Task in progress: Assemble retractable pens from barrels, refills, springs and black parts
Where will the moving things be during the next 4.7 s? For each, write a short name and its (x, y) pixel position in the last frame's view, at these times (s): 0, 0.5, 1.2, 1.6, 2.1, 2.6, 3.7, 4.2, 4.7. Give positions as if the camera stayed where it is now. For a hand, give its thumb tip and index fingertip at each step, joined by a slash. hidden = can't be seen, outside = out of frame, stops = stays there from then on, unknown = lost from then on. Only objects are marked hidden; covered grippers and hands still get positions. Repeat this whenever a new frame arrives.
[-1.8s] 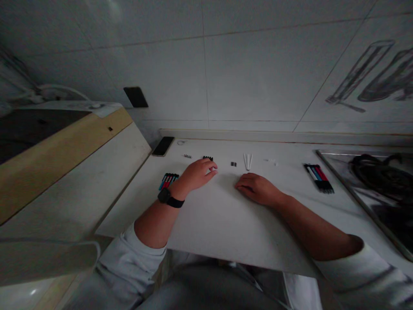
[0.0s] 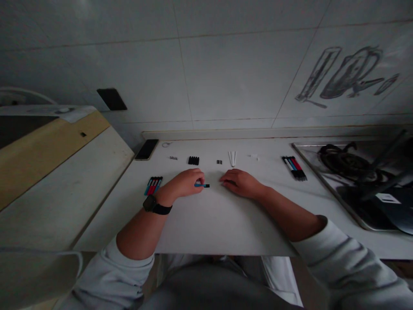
blue pen barrel: (202, 185) (214, 170) (213, 165) (216, 167) (221, 173) (221, 173) (235, 186) (233, 181) (239, 183)
small white plastic pen part: (258, 158) (258, 158) (260, 160) (260, 160) (229, 165) (226, 167) hidden hidden hidden
left hand: (201, 187)/(203, 186) (217, 174)/(215, 166) (215, 166)/(213, 164) (218, 168)/(216, 167) (220, 178)/(222, 175) (220, 177)/(221, 174) (218, 171)/(220, 170) (214, 170)/(215, 168) (175, 160)/(176, 152)
right hand: (224, 184)/(219, 183) (220, 177)/(217, 176) (262, 154)/(260, 152) (260, 161)/(259, 160) (228, 164)/(230, 165) (226, 167)/(227, 166) (231, 179)/(227, 178) (235, 179)/(230, 179) (234, 175)/(232, 175)

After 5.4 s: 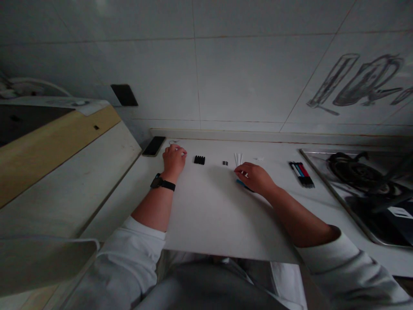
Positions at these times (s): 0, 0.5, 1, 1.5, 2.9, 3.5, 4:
silver pen tip: (184, 154) (192, 149) (187, 147) (195, 149) (219, 165) stops
black pen grip section: (204, 160) (204, 160) (206, 161) (220, 156) (225, 166) stops
left hand: (185, 155)/(187, 155) (193, 149)/(191, 149) (189, 146)/(186, 147) (197, 150)/(194, 149) (219, 165)/(217, 167) stops
right hand: (238, 173)/(234, 174) (218, 167)/(213, 161) (212, 161)/(206, 159) (220, 158)/(217, 156) (230, 169)/(227, 166) stops

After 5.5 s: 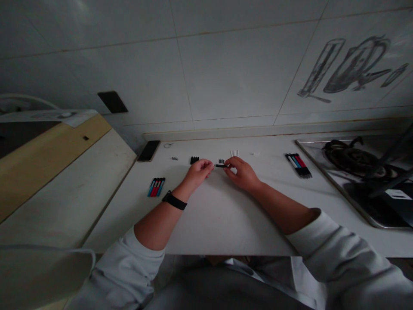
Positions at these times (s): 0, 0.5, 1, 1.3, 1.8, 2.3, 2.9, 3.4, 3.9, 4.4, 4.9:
white pen refill: (237, 153) (237, 153) (237, 153) (237, 153) (237, 153) (237, 153) (237, 153) (237, 153) (237, 153) (239, 165) (223, 166)
left hand: (215, 165)/(212, 167) (214, 167)/(213, 166) (214, 169)/(214, 171) (214, 169)/(214, 171) (215, 170)/(214, 171) (216, 170)/(216, 171) (216, 169)/(216, 170) (218, 173)/(219, 172) (217, 171)/(216, 170) stops
right hand: (226, 169)/(224, 167) (226, 169)/(224, 167) (228, 165)/(226, 159) (226, 167)/(223, 162) (229, 167)/(227, 168) (227, 163)/(227, 163) (225, 164)/(226, 163) (223, 168)/(219, 165) (244, 163)/(237, 162) (243, 168)/(241, 170) (232, 164)/(228, 166)

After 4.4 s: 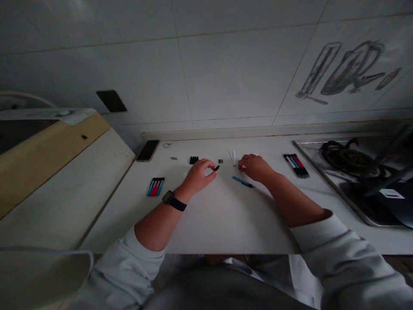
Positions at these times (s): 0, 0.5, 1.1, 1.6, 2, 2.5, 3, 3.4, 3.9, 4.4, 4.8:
blue pen barrel: (243, 182) (243, 182) (243, 182) (243, 182) (243, 182) (236, 179) (237, 162) (237, 163) (231, 168) (228, 169) (227, 169)
white pen refill: (239, 164) (224, 166) (222, 170) (221, 171) (219, 166) (217, 161) (218, 162) (219, 164) (221, 169) hidden hidden
right hand: (242, 168)/(240, 170) (232, 164)/(227, 166) (228, 169)/(224, 171) (229, 176)/(218, 172) (234, 159)/(231, 152) (238, 178)/(237, 179) (236, 163)/(235, 163) (236, 163)/(235, 163) (231, 168)/(228, 168) (229, 168)/(226, 169) (228, 169)/(225, 169)

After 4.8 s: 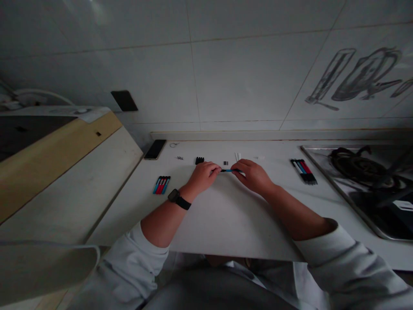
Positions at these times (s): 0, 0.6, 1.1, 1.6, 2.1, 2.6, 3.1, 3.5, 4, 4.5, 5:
blue pen barrel: (234, 171) (234, 171) (233, 170) (233, 170) (233, 171) (233, 171) (233, 171) (234, 168) (241, 162) (251, 155) (251, 157)
silver pen tip: hidden hidden (213, 170) (213, 170) hidden hidden hidden hidden (232, 181) (244, 179) (247, 181)
black pen grip section: (223, 171) (223, 170) (220, 170) (220, 170) (223, 171) (223, 172) (224, 171) (220, 168) (235, 176) (247, 172) (248, 173)
left hand: (220, 169)/(222, 172) (221, 171)/(223, 169) (220, 171)/(220, 169) (221, 172)/(222, 168) (220, 170)/(221, 170) (220, 169)/(221, 172) (221, 171)/(221, 173) (219, 169)/(220, 169) (225, 175)/(227, 174) (224, 174)/(225, 176) (224, 177)/(223, 181)
right hand: (233, 172)/(230, 171) (233, 172)/(230, 170) (233, 171)/(230, 168) (233, 171)/(230, 169) (233, 171)/(230, 170) (233, 172)/(231, 170) (233, 172)/(230, 171) (235, 169)/(234, 164) (243, 157)/(244, 155) (251, 151)/(254, 145) (252, 151)/(254, 146)

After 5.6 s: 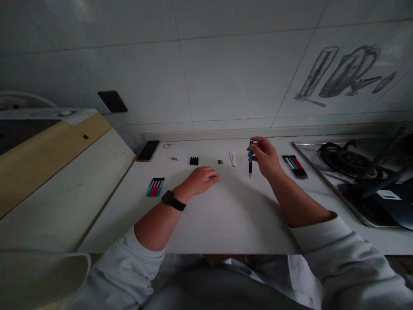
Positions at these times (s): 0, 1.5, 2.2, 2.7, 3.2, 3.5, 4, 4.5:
blue pen barrel: (250, 152) (281, 161) (283, 161) stops
black pen grip section: (250, 168) (289, 172) (290, 173) stops
right hand: (250, 146)/(251, 141) (276, 158)/(278, 153) (284, 153)/(286, 150) (282, 156)/(279, 154) (282, 157)/(281, 154) (282, 149)/(281, 144) (231, 171)/(227, 171) (226, 182)/(223, 184)

